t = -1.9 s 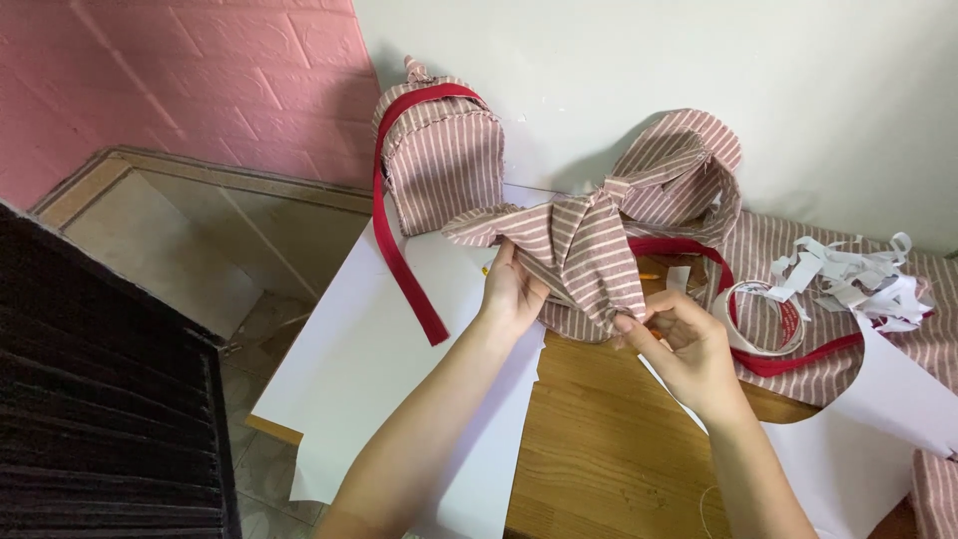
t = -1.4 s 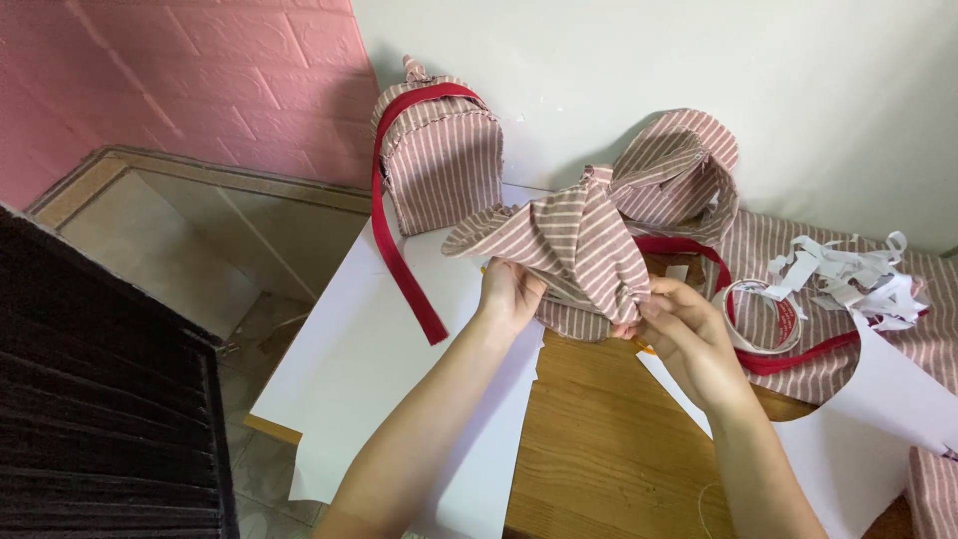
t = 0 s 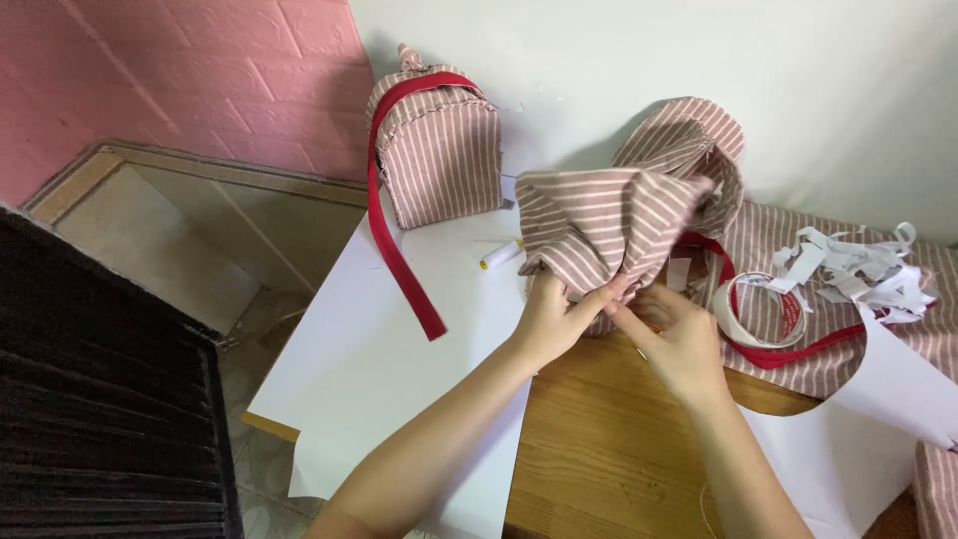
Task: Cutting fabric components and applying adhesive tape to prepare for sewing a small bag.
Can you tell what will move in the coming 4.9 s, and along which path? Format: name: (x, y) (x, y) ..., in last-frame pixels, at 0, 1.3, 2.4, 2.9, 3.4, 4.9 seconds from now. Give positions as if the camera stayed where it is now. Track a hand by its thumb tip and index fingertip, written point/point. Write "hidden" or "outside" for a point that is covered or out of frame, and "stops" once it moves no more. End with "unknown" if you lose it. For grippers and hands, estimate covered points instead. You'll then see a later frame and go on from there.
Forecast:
pink striped fabric pouch with straps: (602, 228) (652, 245) (669, 449) (703, 476) (711, 476) (683, 260)
left hand: (626, 288)/(610, 281) (594, 264)/(586, 226) (632, 495)/(643, 481) (641, 525)/(628, 511) (631, 513)/(692, 495) (640, 223)/(660, 238)
right hand: (597, 309)/(617, 292) (682, 319)/(682, 264) unknown

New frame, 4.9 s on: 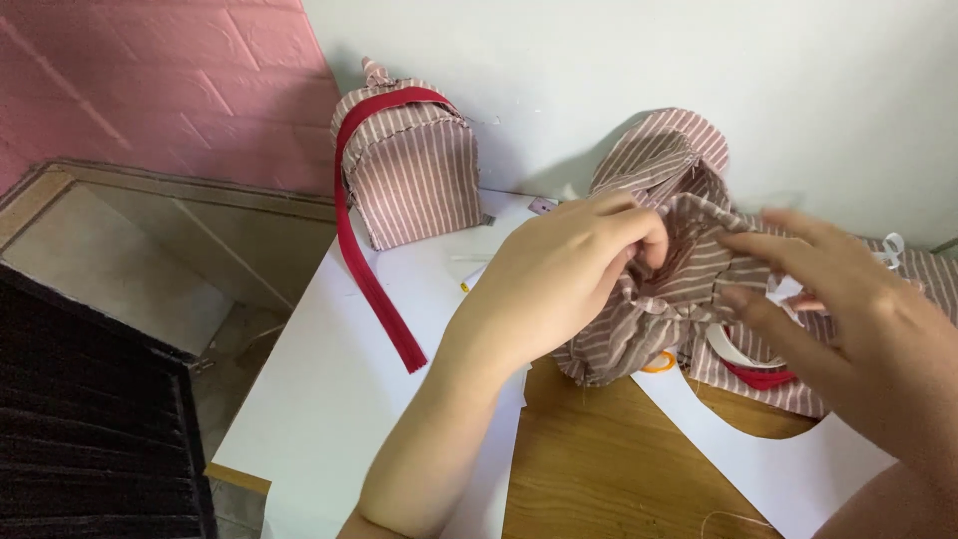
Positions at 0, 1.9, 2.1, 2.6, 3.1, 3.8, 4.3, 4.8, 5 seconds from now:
pink striped fabric pouch with straps: (671, 287) (640, 362) (638, 363) (668, 361) (660, 327) (661, 288) (691, 313) (667, 293) (672, 275)
left hand: (623, 250)/(645, 267) (610, 333)/(601, 266) (599, 329)/(599, 274) (629, 293)/(658, 266) (637, 230)/(680, 215) (661, 256)/(668, 190) (645, 267)/(653, 253) (662, 217)/(674, 198) (661, 141)/(666, 118)

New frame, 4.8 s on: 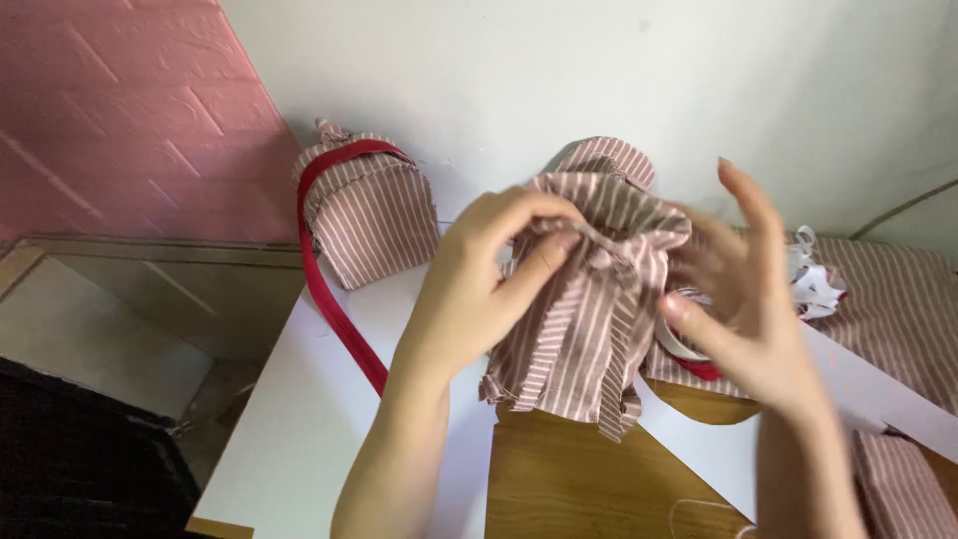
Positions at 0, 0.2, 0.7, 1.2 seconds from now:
pink striped fabric pouch with straps: (584, 307) (598, 290) (394, 290) (317, 356)
left hand: (571, 242)/(578, 226) (558, 182)/(562, 162) (351, 237)/(326, 213) (255, 268)/(225, 255)
right hand: (663, 307)/(704, 190) (684, 326)/(647, 259) (809, 368)/(778, 362) (830, 527)/(812, 504)

